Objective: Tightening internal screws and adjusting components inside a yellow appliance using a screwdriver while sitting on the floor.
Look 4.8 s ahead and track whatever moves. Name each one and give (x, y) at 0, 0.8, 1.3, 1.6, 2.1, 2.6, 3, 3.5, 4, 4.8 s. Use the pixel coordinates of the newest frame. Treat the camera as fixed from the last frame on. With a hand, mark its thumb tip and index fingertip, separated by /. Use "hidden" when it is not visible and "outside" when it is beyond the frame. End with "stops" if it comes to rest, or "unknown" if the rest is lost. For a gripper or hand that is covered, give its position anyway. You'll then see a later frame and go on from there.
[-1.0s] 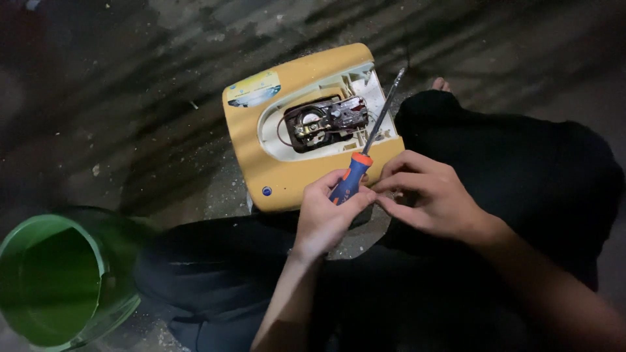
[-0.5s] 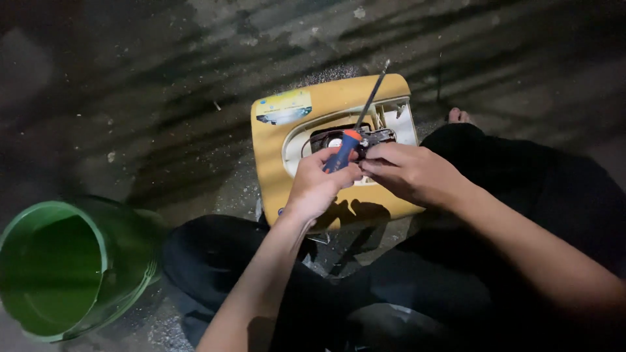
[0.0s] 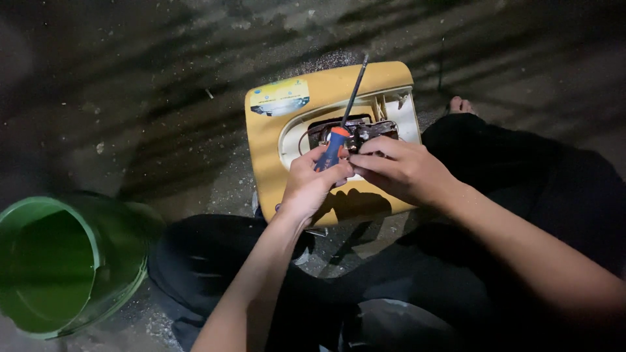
blue and orange screwdriver: (339, 132) (333, 132) (341, 139) (337, 137) (335, 135) (332, 132) (329, 131) (323, 128) (315, 128) (317, 136)
small metal screw: hidden hidden (352, 169) (351, 168) (348, 166) (348, 165) (345, 161) stops
left hand: (351, 168)/(344, 156) (347, 170)/(339, 158) (351, 175)/(344, 164) (350, 173)/(344, 164) (347, 168)/(342, 164) (346, 167)/(339, 157) (346, 167)/(337, 158) (341, 156)/(340, 157) stops
right hand: (360, 170)/(353, 165) (356, 169)/(348, 161) (356, 173)/(349, 168) (360, 170)/(351, 168) (351, 169)/(352, 164) (356, 164)/(350, 161) (353, 166)/(348, 164) (348, 161)/(345, 154) stops

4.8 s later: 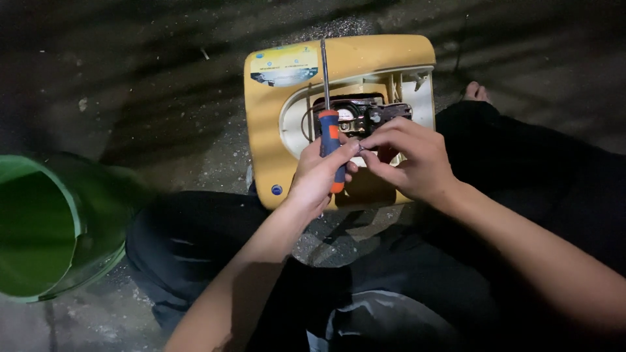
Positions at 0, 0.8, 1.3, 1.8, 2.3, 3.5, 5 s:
blue and orange screwdriver: (328, 115) (311, 118) (258, 91) (266, 89) (275, 90) (303, 149) hidden
small metal screw: (360, 146) (340, 146) hidden hidden hidden (356, 118) hidden
left hand: (358, 143)/(349, 144) (342, 153)/(327, 149) (291, 122)/(280, 121) (299, 124)/(291, 120) (303, 124)/(297, 123) (295, 156)/(297, 152) (361, 98)/(361, 99)
right hand: (364, 148)/(362, 145) (346, 152)/(334, 147) (381, 113)/(380, 115) (367, 120)/(370, 121) (370, 120)/(379, 122) (362, 125)/(362, 121) (377, 124)/(373, 112)

